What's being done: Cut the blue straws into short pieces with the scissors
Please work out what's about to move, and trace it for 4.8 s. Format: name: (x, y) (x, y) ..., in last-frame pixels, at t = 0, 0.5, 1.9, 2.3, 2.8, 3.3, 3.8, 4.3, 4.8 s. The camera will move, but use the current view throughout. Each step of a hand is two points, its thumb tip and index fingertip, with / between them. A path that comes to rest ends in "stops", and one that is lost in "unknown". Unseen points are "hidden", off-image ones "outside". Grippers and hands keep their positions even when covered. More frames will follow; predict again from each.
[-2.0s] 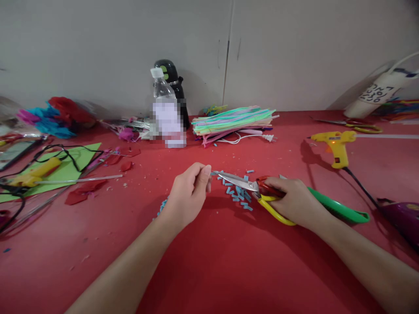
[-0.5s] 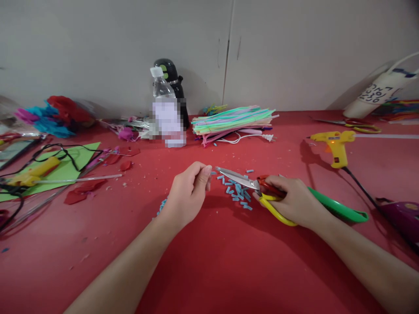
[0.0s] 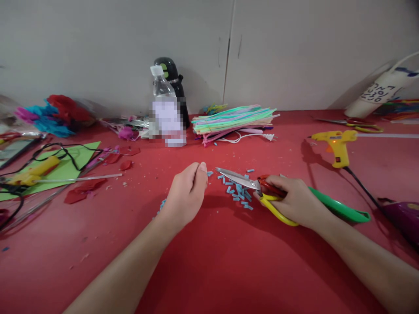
left hand: (205, 165)/(198, 186) (208, 165)/(203, 187) (210, 167)/(203, 186) (211, 167)/(203, 187) (211, 167)/(204, 186) stops

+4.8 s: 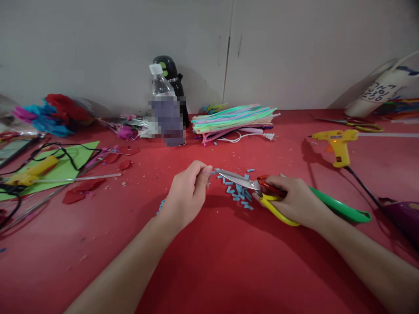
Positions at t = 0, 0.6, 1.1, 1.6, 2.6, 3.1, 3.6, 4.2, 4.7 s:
scissors with yellow and red handles: (259, 188) (258, 188) (258, 188) (259, 188) (271, 178) (269, 177) (271, 175) (275, 172) (272, 177)
short blue straw piece: (214, 172) (216, 171) (216, 171) (214, 172) (238, 187) (248, 199) stops
left hand: (209, 169)/(206, 183) (209, 169)/(207, 182) (209, 170)/(207, 182) (210, 169)/(207, 182) (237, 187)/(228, 206) (246, 196)/(238, 214) (246, 193)/(238, 213) (242, 199)/(243, 203) (241, 200)/(242, 205)
right hand: (261, 197)/(271, 198) (262, 197)/(271, 198) (260, 196)/(270, 198) (260, 198)/(272, 199) (249, 197)/(265, 196) (250, 199)/(263, 197) unknown

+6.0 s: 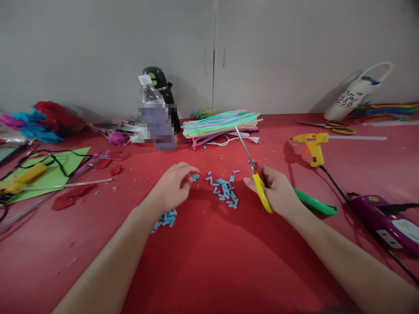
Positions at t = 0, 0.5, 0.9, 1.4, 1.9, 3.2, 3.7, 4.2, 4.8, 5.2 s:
scissors with yellow and red handles: (254, 170) (249, 175) (248, 175) (247, 176) (248, 176) (241, 189) stops
left hand: (192, 179)/(200, 175) (185, 180)/(188, 180) (185, 173)/(186, 175) (205, 180)/(207, 180) (198, 172)/(198, 175) (196, 172)/(197, 177) (197, 173)/(198, 178) (196, 172)/(197, 177) stops
right hand: (242, 181)/(255, 182) (246, 189)/(252, 183) (245, 189)/(254, 184) (245, 189)/(254, 186) (243, 188)/(254, 186) (237, 199)/(257, 198) (238, 198)/(256, 199) (241, 198)/(260, 196) stops

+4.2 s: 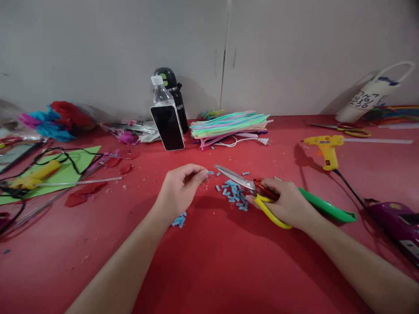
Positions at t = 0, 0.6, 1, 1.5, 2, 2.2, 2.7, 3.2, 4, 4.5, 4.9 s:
left hand: (207, 172)/(208, 177) (206, 172)/(207, 177) (205, 171)/(206, 177) (206, 172)/(207, 176) (206, 172)/(206, 177) (206, 171)/(206, 177) (206, 173)/(206, 179) (206, 173)/(205, 181) (206, 174)/(202, 184) stops

